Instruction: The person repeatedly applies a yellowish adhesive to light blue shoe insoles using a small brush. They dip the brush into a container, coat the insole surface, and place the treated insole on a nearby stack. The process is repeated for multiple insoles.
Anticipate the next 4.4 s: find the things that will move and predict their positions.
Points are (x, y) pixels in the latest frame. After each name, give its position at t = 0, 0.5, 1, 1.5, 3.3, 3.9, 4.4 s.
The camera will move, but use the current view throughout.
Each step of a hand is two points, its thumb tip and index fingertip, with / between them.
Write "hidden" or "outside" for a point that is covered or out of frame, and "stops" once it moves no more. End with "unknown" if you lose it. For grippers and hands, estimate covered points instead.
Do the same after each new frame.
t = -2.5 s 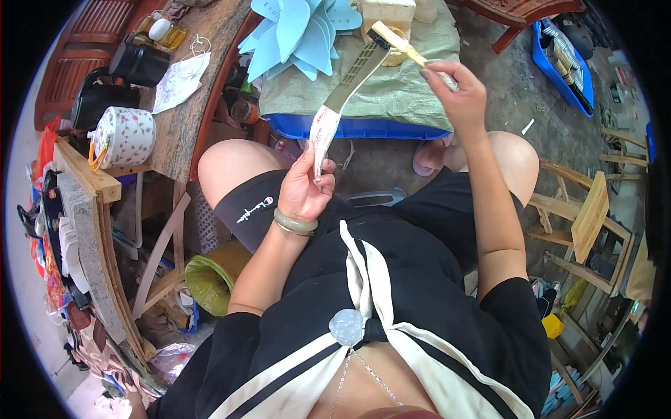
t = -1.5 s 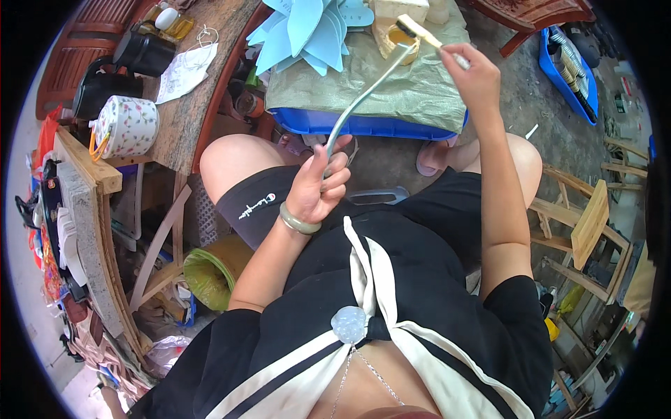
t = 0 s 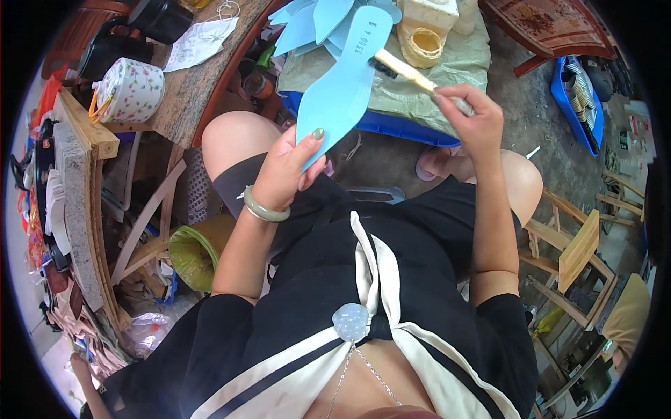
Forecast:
small brush with black bristles: (417, 79) (439, 54) (388, 106) (418, 67) (470, 110) (489, 45) (501, 45)
light blue insole with gray and white underside: (346, 86) (362, 110) (365, 110) (362, 111) outside outside outside
left hand: (318, 130)/(325, 138) (327, 151)/(330, 158) (339, 146)/(341, 153) (331, 151)/(334, 156) outside/(416, 3) (223, 167)/(223, 160) (297, 169)/(289, 178)
right hand: (439, 97)/(442, 91) (461, 71)/(463, 63) (414, 117)/(417, 113) (439, 84)/(442, 77) (483, 135)/(479, 131) (498, 64)/(496, 86) (514, 68)/(499, 65)

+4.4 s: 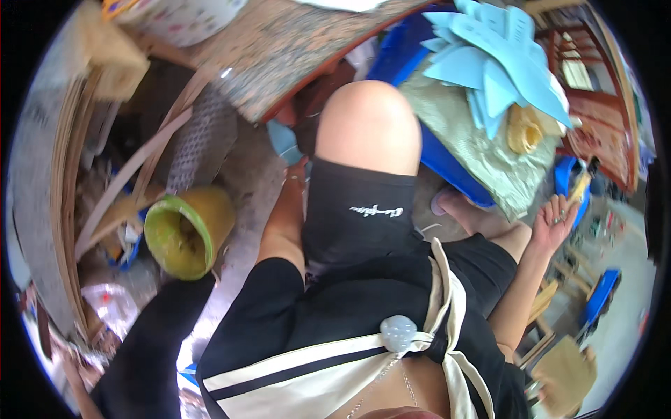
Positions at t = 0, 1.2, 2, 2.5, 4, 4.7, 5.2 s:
small brush with black bristles: (580, 186) (556, 182) (453, 134) (531, 15) (557, 183) (547, 168) (533, 139)
stack of light blue insoles: (284, 142) (258, 189) (426, 172) (382, 191) (305, 37) (302, 30) (309, 46)
left hand: (312, 159)/(297, 163) (256, 205)/(267, 195) (440, 190)/(425, 138) (380, 225)/(367, 179) (305, 60)/(272, 46) (242, 86)/(229, 62) (228, 90)/(233, 73)
right hand: (577, 205)/(570, 197) (531, 173)/(527, 161) (449, 165)/(454, 139) (508, 32)/(513, 16) (552, 199)/(550, 188) (550, 184)/(552, 178) (540, 152)/(540, 147)

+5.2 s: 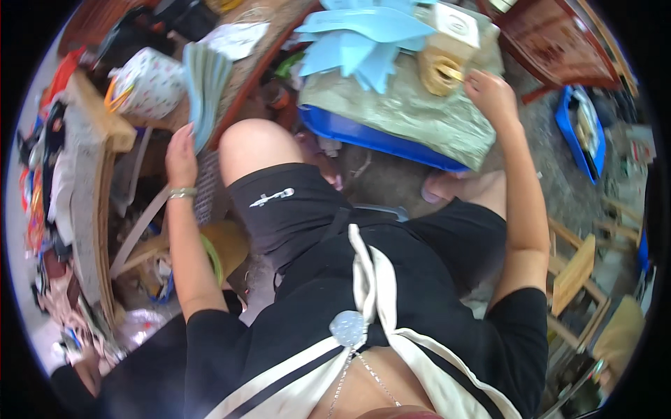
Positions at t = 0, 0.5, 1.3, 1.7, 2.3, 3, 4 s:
small brush with black bristles: (456, 74) (459, 79) (459, 84) (451, 147) (456, 126) (405, 163) (476, 143)
light blue insole with gray and white underside: hidden (188, 94) (388, 136) (386, 131) (384, 139) (388, 141) (375, 134)
left hand: (189, 135)/(191, 125) (188, 128)/(188, 119) (363, 164)/(364, 149) (362, 157)/(363, 143) (352, 173)/(354, 154) (355, 173)/(361, 162) (337, 170)/(344, 161)
right hand: (470, 82)/(470, 79) (474, 87)/(475, 84) (472, 102)/(473, 97) (470, 172)/(466, 162) (471, 148)/(468, 139) (427, 182)/(423, 171) (491, 167)/(486, 160)

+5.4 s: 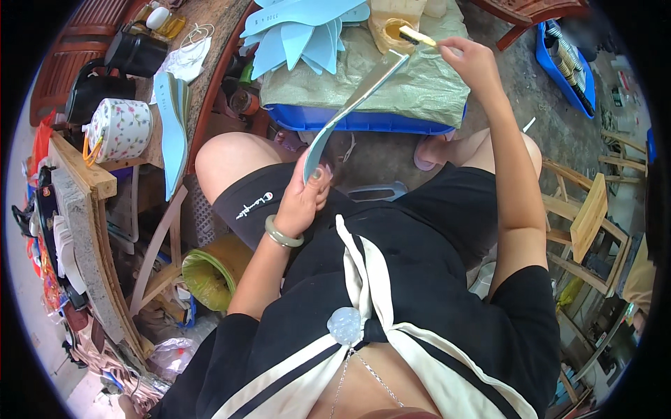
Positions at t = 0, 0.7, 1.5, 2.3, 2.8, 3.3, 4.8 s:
small brush with black bristles: (428, 41) (431, 69) (399, 40) (339, 111) (388, 59) (369, 118) (400, 113)
light blue insole with gray and white underside: (346, 112) (277, 78) (291, 111) (323, 105) (314, 127) (295, 112) (279, 1)
left hand: (319, 170)/(325, 156) (275, 127)/(284, 125) (276, 156)/(287, 147) (306, 150)/(313, 152) (296, 160)/(303, 158) (288, 149)/(296, 141) (272, 17)/(278, 25)
right hand: (445, 49)/(442, 43) (450, 74)/(449, 70) (429, 56)/(424, 47) (374, 121)/(364, 114) (417, 76)/(413, 68) (400, 135)/(394, 128) (426, 134)/(420, 124)

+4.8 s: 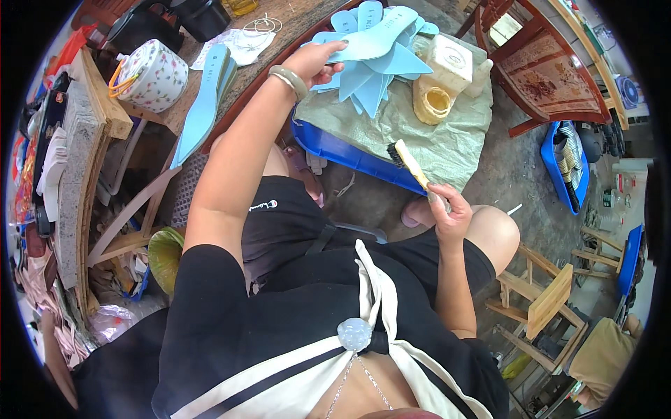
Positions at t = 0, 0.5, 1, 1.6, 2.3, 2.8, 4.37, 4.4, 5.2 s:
small brush with black bristles: (417, 173) (465, 149) (455, 112) (449, 109) (457, 145) (420, 169) (443, 162) (430, 168) (459, 137)
light blue insole with gray and white underside: hidden (209, 93) (209, 94) (173, 75) (367, 163) (365, 165) (365, 168) (366, 168) (341, 154)
left hand: (345, 44)/(346, 54) (212, 135)/(189, 116) (203, 136)/(189, 119) (188, 109)/(171, 92) (344, 186)/(352, 171) (341, 178)/(350, 167) (327, 204)/(336, 193) (326, 204)/(335, 193) (306, 197)/(316, 181)
right hand: (432, 197)/(431, 187) (477, 176)/(475, 165) (469, 127)/(470, 121) (462, 118)/(461, 112) (473, 163)/(471, 154) (437, 191)/(434, 180) (446, 187)/(448, 178) (441, 192)/(443, 182) (475, 168)/(472, 156)

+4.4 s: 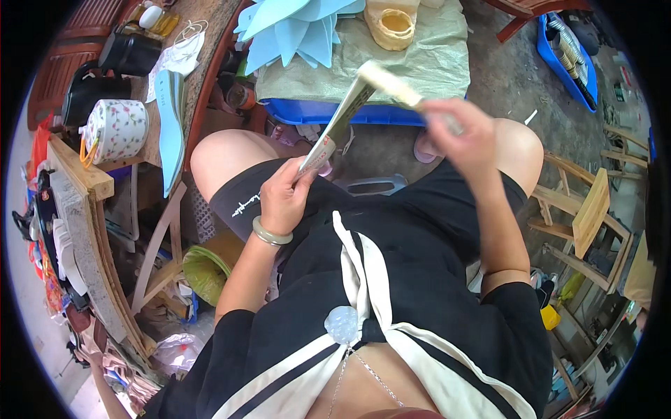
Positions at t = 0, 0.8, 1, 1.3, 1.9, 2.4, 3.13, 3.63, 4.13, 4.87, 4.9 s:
small brush with black bristles: (405, 94) (426, 49) (395, 37) (388, 41) (357, 150) (407, 88) (385, 82) (331, 130) (348, 112) (394, 93) (393, 108)
light blue insole with gray and white underside: (338, 120) (304, 117) (306, 116) (301, 110) (303, 114) (313, 121) (326, 132) (328, 119) (337, 125) (330, 107) (329, 106)
left hand: (312, 172)/(317, 158) (286, 175)/(292, 154) (280, 175)/(293, 164) (278, 171)/(292, 163) (285, 164)/(298, 150) (299, 169)/(298, 148) (306, 171)/(307, 149) (315, 165)/(314, 148) (329, 154)/(327, 141) (318, 144)/(323, 132) (316, 144)/(322, 131)
right hand: (428, 118)/(426, 106) (460, 78)/(450, 66) (433, 56)/(422, 44) (421, 65)/(412, 52) (391, 159)/(382, 152) (436, 115)/(430, 102) (416, 91)/(408, 83) (366, 135)/(360, 127) (381, 124)/(372, 115) (422, 114)/(415, 105) (425, 124)/(417, 115)

